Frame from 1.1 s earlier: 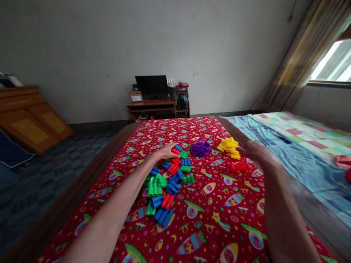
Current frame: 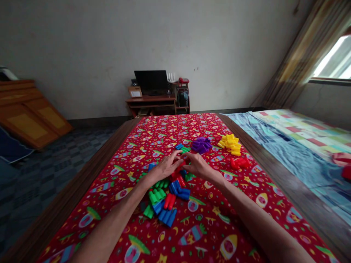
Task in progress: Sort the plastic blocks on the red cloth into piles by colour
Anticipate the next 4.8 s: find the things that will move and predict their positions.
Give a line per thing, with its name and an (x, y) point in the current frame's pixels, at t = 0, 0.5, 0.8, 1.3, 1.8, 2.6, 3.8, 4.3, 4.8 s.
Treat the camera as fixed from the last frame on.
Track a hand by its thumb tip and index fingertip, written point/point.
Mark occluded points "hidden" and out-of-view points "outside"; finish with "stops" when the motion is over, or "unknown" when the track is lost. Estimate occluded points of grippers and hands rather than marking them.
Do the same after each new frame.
red plastic block: (184, 161) (233, 158) (236, 178) stops
red plastic block: hidden (176, 161) (180, 158) (192, 157) (243, 163) hidden hidden hidden hidden
red plastic block: (178, 179) (178, 179) (178, 179) (178, 179) (180, 178) (180, 181) (195, 182) (233, 162) hidden
red plastic block: (169, 202) (169, 202) (169, 202) (169, 202) (169, 202) (169, 202) (169, 202) (171, 214) (182, 207)
left hand: (183, 160)/(184, 152) (177, 163)/(180, 159) (182, 163)/(183, 154) (184, 168)/(184, 158) (175, 172)/(174, 171) (183, 179)/(179, 178) (196, 174)/(191, 173) (173, 205)/(179, 197) (182, 209)/(193, 195)
right hand: (183, 166)/(180, 159) (231, 157)/(232, 156) (213, 149)/(214, 152) (198, 156)/(198, 157) (252, 166)/(247, 166) (236, 164)/(234, 160) (204, 171)/(203, 172) (233, 162)/(241, 168) (239, 159)/(239, 160)

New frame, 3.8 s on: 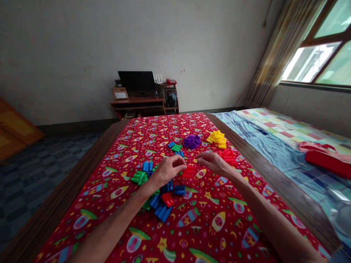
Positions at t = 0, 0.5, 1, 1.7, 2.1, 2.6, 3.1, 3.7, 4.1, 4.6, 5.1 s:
red plastic block: (188, 172) (220, 153) hidden hidden hidden hidden hidden hidden hidden hidden hidden
red plastic block: (167, 199) (168, 203) (177, 195) hidden hidden hidden hidden hidden hidden hidden hidden
blue plastic block: (172, 145) (172, 145) (172, 145) (172, 145) (172, 145) (172, 145) (172, 145) (172, 145) (174, 152) (177, 161) (193, 158)
left hand: (188, 166)/(184, 166) (169, 195)/(174, 188) (177, 198)/(186, 185) (201, 203)/(206, 185) (190, 186)/(200, 179) (191, 184)/(195, 178) (177, 164)/(182, 161) (147, 152)/(152, 149) (144, 151)/(150, 147) (162, 165)/(165, 160) (163, 164)/(165, 158)
right hand: (196, 162)/(194, 164) (220, 153)/(226, 158) (225, 150)/(225, 152) (223, 146)/(224, 150) (224, 150)/(228, 155) (218, 168)/(216, 156) (218, 159)/(215, 153) (164, 157)/(161, 153) (159, 150)/(159, 151) (177, 160)/(175, 162) (194, 154)/(196, 157)

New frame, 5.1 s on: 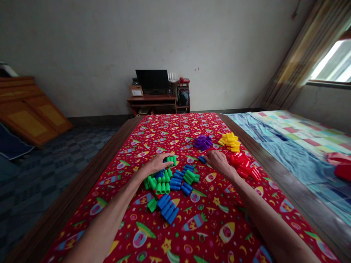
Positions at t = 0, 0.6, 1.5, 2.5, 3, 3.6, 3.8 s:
bunch of purple blocks: (203, 142) (203, 142) (203, 142) (199, 138) (200, 133) (202, 135) (202, 135)
blue plastic block: (202, 159) (205, 157) (208, 152) stops
blue plastic block: (189, 168) (192, 167) (202, 160) (202, 160) (202, 160) (201, 158) hidden
left hand: (173, 163)/(174, 157) (166, 155)/(168, 158) stops
right hand: (204, 155)/(206, 159) (194, 164)/(189, 160) (173, 188)/(170, 180) (194, 145)/(196, 137) (195, 139)/(197, 132) (195, 156)/(194, 149) (200, 154)/(198, 155)

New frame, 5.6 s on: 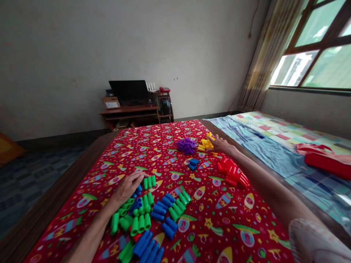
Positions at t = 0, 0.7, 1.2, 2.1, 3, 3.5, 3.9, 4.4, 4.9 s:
bunch of red blocks: (232, 172) (232, 172) (232, 172) (223, 163) (224, 166) (230, 172) stops
blue plastic block: (168, 200) (168, 200) (168, 200) (168, 200) (168, 200) (168, 200) (165, 201) (188, 168) (191, 169)
blue plastic block: (138, 191) (138, 191) (138, 191) (138, 191) (138, 191) (138, 191) (134, 186) (159, 186) (194, 163)
left hand: (145, 175)/(147, 180) (143, 176)/(146, 178) (144, 175)/(147, 178) (145, 175)/(147, 179) (145, 175)/(147, 179) (145, 175)/(148, 178) (143, 188)/(148, 182) (160, 178)/(161, 175) (158, 186)/(159, 175)
right hand: (204, 152)/(206, 137) (202, 136)/(203, 134) (223, 151)/(220, 140) (213, 170)/(211, 159) (226, 177)/(222, 159) (213, 173)/(206, 167) (163, 207)/(158, 203) (184, 168)/(179, 165) (190, 162)/(187, 160)

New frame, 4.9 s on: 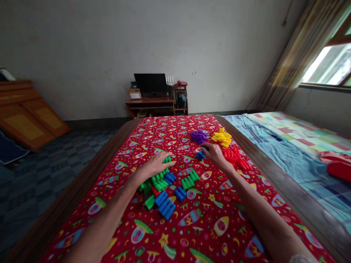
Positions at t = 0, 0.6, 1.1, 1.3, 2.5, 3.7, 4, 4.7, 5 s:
blue plastic block: (170, 178) (175, 174) (196, 150) (200, 153) (202, 156) hidden hidden hidden hidden
blue plastic block: (156, 174) (156, 174) (156, 174) (156, 174) (201, 150) hidden hidden hidden hidden
blue plastic block: (180, 194) (180, 194) (180, 194) (180, 194) (180, 194) (203, 150) (202, 152) hidden hidden
blue plastic block: (167, 209) (167, 209) (167, 209) (167, 209) (167, 209) (169, 211) (172, 190) (204, 152) hidden
blue plastic block: (161, 199) (161, 199) (161, 199) (161, 199) (161, 199) (161, 199) (161, 199) (157, 206) (162, 191)
left hand: (172, 164)/(174, 156) (177, 174)/(173, 169) (169, 159)/(169, 153) (159, 167)/(158, 167) (180, 184)/(183, 174) (163, 215)/(175, 204) (171, 190)/(175, 185) (152, 214)/(162, 205) (163, 193)/(168, 184)
right hand: (200, 149)/(198, 148) (192, 156)/(188, 153) (195, 151)/(191, 150) (199, 151)/(198, 152) (207, 151)/(208, 153) (211, 153)/(211, 154) (205, 148)/(205, 153) (204, 150)/(204, 147) (198, 150)/(195, 148)

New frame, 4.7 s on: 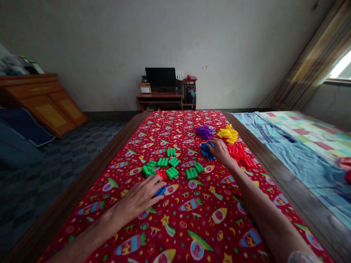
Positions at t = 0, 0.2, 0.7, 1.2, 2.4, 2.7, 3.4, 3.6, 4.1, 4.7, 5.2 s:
red plastic block: (162, 175) (162, 175) (163, 176) (164, 176) (219, 134) (237, 149) hidden hidden hidden hidden hidden
blue plastic block: (160, 191) (165, 179) (183, 169) hidden hidden hidden hidden hidden hidden hidden hidden
green plastic block: (199, 168) (199, 168) (199, 168) (199, 168) (199, 168) (199, 168) (199, 168) (199, 168) (193, 165) (237, 176) (237, 176)
green plastic block: (192, 174) (192, 174) (192, 174) (192, 174) (192, 174) (192, 173) (176, 167) (176, 167) (176, 167) (176, 167) (196, 169)
left hand: (156, 198)/(164, 191) (166, 180)/(171, 173) (175, 163)/(176, 161) (163, 181)/(168, 173) (183, 173)/(185, 159) (193, 186)/(200, 180) (155, 152)/(157, 149) (160, 151)/(163, 149) (157, 151)/(164, 151) (159, 152)/(166, 154) (160, 153)/(166, 156)
right hand: (208, 145)/(208, 142) (202, 144)/(199, 142) (196, 149)/(194, 152) unknown

